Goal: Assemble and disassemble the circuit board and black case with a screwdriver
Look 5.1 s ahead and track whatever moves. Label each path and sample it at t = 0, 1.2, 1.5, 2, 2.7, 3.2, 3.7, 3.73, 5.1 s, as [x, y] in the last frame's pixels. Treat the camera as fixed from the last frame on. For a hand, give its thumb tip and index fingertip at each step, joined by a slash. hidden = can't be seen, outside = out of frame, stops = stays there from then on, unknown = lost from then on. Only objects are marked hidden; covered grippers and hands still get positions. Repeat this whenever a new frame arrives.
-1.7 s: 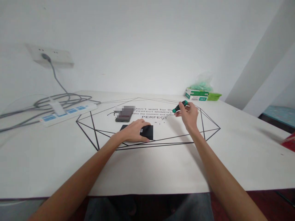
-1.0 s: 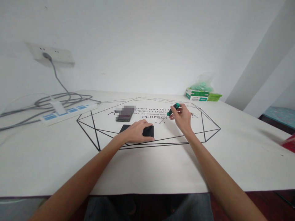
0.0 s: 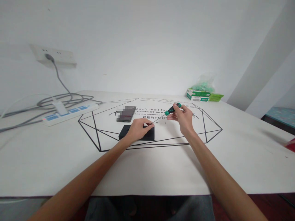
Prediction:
green and black screwdriver: [171, 110] [168, 111] [169, 111] [179, 108] [175, 108] [174, 109] [174, 116] [174, 117] [174, 125]
black rectangular case: [138, 133] [138, 133] [138, 133] [137, 133] [138, 127] [138, 128] [137, 130] [137, 130] [136, 133]
left hand: [155, 125]/[154, 127] [151, 124]/[151, 127] [153, 126]/[152, 122] [154, 142]/[154, 123] [151, 131]/[152, 114] [152, 131]/[152, 115] [153, 136]/[153, 118] [154, 137]/[153, 118] [154, 142]/[155, 124]
right hand: [174, 103]/[175, 108] [171, 105]/[175, 108] [171, 104]/[176, 108] [182, 101]/[186, 106] [179, 101]/[181, 106] [177, 102]/[181, 107] [175, 108]/[178, 116] [174, 110]/[177, 116] [173, 121]/[179, 127]

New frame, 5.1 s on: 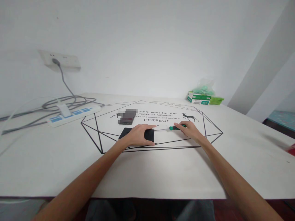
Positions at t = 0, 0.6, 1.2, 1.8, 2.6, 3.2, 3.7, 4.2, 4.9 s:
green and black screwdriver: [175, 128] [175, 129] [175, 128] [175, 128] [175, 128] [174, 129] [175, 128] [175, 129] [180, 123]

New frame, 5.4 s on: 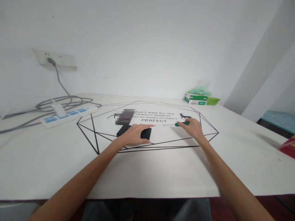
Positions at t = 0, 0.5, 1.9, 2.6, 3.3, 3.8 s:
green and black screwdriver: [180, 124] [174, 125] [172, 127] [171, 127] [176, 122] [175, 125]
tiny dark screw: [163, 126] [151, 126] hidden hidden hidden hidden
left hand: [150, 142]/[154, 126] [153, 132]/[152, 128] [150, 129]/[148, 131] [150, 129]/[147, 130] [151, 142]/[152, 124] [150, 134]/[150, 118]
right hand: [178, 122]/[185, 128] [172, 122]/[179, 128] [170, 124]/[176, 130] [169, 125]/[174, 131] [174, 119]/[179, 126] [173, 122]/[177, 128]

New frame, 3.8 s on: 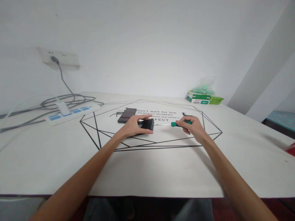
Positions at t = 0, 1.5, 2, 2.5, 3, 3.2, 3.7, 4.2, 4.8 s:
green and black screwdriver: [177, 123] [174, 130] stops
left hand: [152, 133]/[152, 116] [154, 140]/[152, 125] [154, 140]/[152, 125] [154, 139]/[153, 125] [154, 138]/[154, 127] [154, 138]/[154, 127] [151, 138]/[151, 126] [150, 138]/[149, 127] [146, 139]/[146, 125]
right hand: [176, 121]/[180, 127] [172, 132]/[174, 131] [173, 130]/[179, 133] [173, 127]/[178, 132] [173, 128]/[177, 134] [172, 130]/[175, 131] [174, 128]/[176, 130] [174, 131]/[177, 130] [175, 129]/[179, 131]

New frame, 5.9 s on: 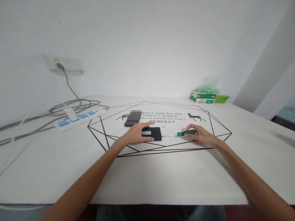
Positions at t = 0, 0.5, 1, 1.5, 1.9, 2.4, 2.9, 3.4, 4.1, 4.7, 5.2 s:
green and black screwdriver: [183, 133] [184, 133] [183, 134] [183, 134] [184, 134] [184, 134] [184, 134] [184, 134] [185, 128] stops
left hand: [154, 140]/[154, 124] [154, 139]/[153, 125] [153, 139]/[153, 125] [154, 139]/[154, 125] [154, 139]/[154, 125] [154, 139]/[154, 126] [154, 139]/[154, 126] [155, 137]/[154, 124] [150, 139]/[152, 123] [152, 140]/[151, 125] [152, 130]/[147, 117]
right hand: [185, 134]/[187, 134] [184, 134]/[188, 136] [184, 134]/[187, 138] [184, 132]/[188, 137] [184, 131]/[189, 137] [184, 129]/[189, 135] [183, 130]/[189, 136] [183, 131]/[189, 136] [182, 128]/[189, 131] stops

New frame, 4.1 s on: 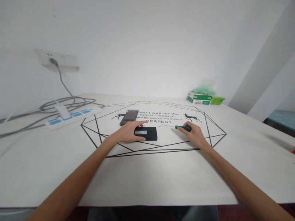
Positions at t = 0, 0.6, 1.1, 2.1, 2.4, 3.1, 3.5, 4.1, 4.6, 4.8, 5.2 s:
black rectangular case: [141, 133] [141, 134] [140, 138] stops
left hand: [145, 139]/[147, 122] [147, 140]/[146, 124] [148, 129]/[143, 116] [136, 144]/[147, 133] [143, 145]/[142, 132] [154, 134]/[155, 132] [154, 134]/[154, 135] stops

